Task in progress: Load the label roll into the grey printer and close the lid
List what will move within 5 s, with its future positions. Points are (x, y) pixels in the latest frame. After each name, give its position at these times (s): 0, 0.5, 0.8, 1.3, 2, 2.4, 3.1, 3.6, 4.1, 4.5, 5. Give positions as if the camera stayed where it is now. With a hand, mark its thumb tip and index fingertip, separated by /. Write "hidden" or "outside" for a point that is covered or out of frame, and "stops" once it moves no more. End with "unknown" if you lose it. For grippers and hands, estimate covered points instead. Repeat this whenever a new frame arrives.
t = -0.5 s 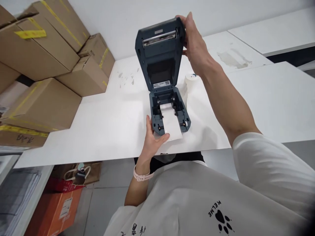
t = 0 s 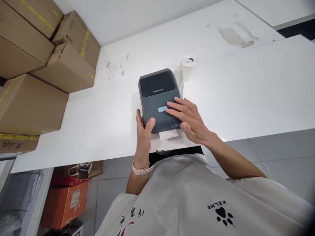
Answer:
grey printer lid: (159, 100) (143, 34) stops
small white label roll: (159, 103) (159, 103) (159, 103) (159, 103) (159, 103) (164, 92) (195, 92) stops
large white label roll: (188, 68) (188, 68) (188, 68) (188, 68) (188, 68) (188, 68) (188, 68) (180, 62) (155, 97) (157, 99) (157, 99)
left hand: (150, 117)/(139, 107) (153, 134)/(157, 140) (168, 132)/(167, 145) (130, 127)/(144, 137) (150, 107)/(137, 85) (149, 106)/(135, 86) (149, 108)/(136, 87) (149, 107)/(136, 87) (150, 107)/(136, 89) (150, 107)/(138, 88) (148, 104)/(139, 89)
right hand: (182, 125)/(163, 111) (181, 120)/(162, 113) (175, 121)/(161, 109) (176, 128)/(169, 101) (150, 71)/(148, 75) (169, 101)/(158, 92) (194, 73)/(195, 58) (175, 73)/(167, 65) (154, 106)/(148, 93) (162, 127)/(152, 119) (162, 131)/(155, 124)

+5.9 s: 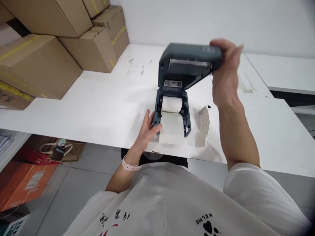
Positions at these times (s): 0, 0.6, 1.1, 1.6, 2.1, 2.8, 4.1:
grey printer lid: (187, 66) (175, 106) (175, 108) (175, 108) (175, 108) (175, 109) (184, 49)
left hand: (160, 122)/(149, 107) (163, 121)/(152, 107) (161, 133)/(158, 141) (158, 132)/(158, 141) (160, 131)/(158, 112) (156, 129)/(153, 115) (158, 108)/(158, 97)
right hand: (234, 53)/(204, 47) (184, 128)/(181, 113) (185, 127)/(180, 116) (175, 124)/(174, 116) (186, 134)/(194, 116) (186, 134)/(195, 118) (167, 111)/(163, 95)

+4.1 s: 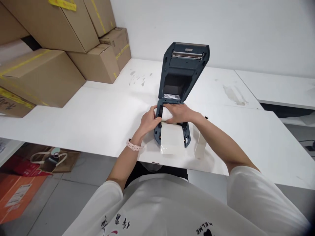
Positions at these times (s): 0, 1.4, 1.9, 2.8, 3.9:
small white label roll: (204, 121) (189, 113) (170, 117) stops
large white label roll: (169, 114) (199, 101) stops
left hand: (159, 119)/(159, 108) (158, 118)/(159, 107) (159, 119)/(159, 107) (163, 119)/(159, 105) (158, 104)/(164, 103)
right hand: (167, 122)/(163, 106) (188, 120)/(181, 111) (172, 124)/(166, 119) (170, 153)/(167, 136) (231, 56)/(213, 51)

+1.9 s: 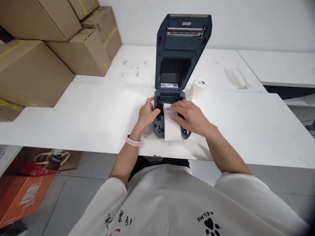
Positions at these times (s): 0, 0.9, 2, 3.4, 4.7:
left hand: (157, 111)/(156, 98) (161, 111)/(156, 96) (154, 95)/(161, 93) (172, 149)/(171, 144) (164, 111)/(154, 91)
right hand: (171, 115)/(164, 111) (171, 146)/(166, 129) (237, 28)/(214, 24) (184, 124)/(178, 116) (180, 65)/(172, 60)

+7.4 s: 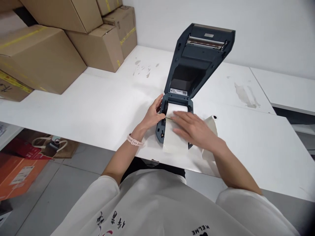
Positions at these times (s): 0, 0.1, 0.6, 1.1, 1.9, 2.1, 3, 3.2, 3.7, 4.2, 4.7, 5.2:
grey printer lid: (196, 60) (196, 60) (196, 60) (196, 60) (197, 62) (194, 72) (182, 118) (181, 118) (181, 118) (181, 119) (197, 86) (199, 60)
left hand: (168, 115)/(164, 93) (167, 115)/(165, 93) (167, 115)/(167, 95) (167, 114)/(166, 96) (167, 137)/(153, 115) (154, 123)/(150, 109) (171, 130)/(165, 115) (164, 140)/(156, 136) (169, 148)/(162, 155) (164, 143)/(159, 123) (161, 106)/(162, 95) (163, 115)/(164, 97)
right hand: (174, 127)/(169, 117) (175, 134)/(169, 122) (174, 140)/(168, 129) (171, 140)/(166, 128) (260, 20)/(226, 23) unknown

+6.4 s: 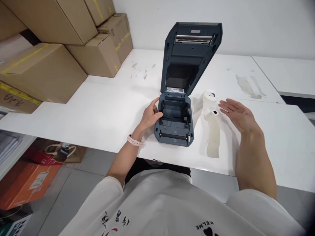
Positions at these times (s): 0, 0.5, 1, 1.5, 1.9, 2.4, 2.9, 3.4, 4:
small white label roll: (213, 115) (194, 153) hidden hidden hidden hidden hidden hidden hidden
large white label roll: (210, 100) (210, 100) (210, 100) (210, 100) (210, 100) (211, 102) (194, 96) (173, 100) (173, 110)
left hand: (160, 114)/(160, 97) (161, 113)/(160, 98) (164, 111)/(161, 98) (165, 110)/(162, 98) (165, 110)/(161, 98) (166, 110)/(162, 98) (160, 114)/(160, 99) stops
right hand: (220, 112)/(223, 100) (201, 108)/(202, 103) (220, 140)/(216, 136) (220, 137)/(216, 134) (218, 125)/(226, 118) (199, 96)/(204, 95) (182, 103)/(184, 88) (175, 114)/(170, 98) (187, 57)/(182, 64)

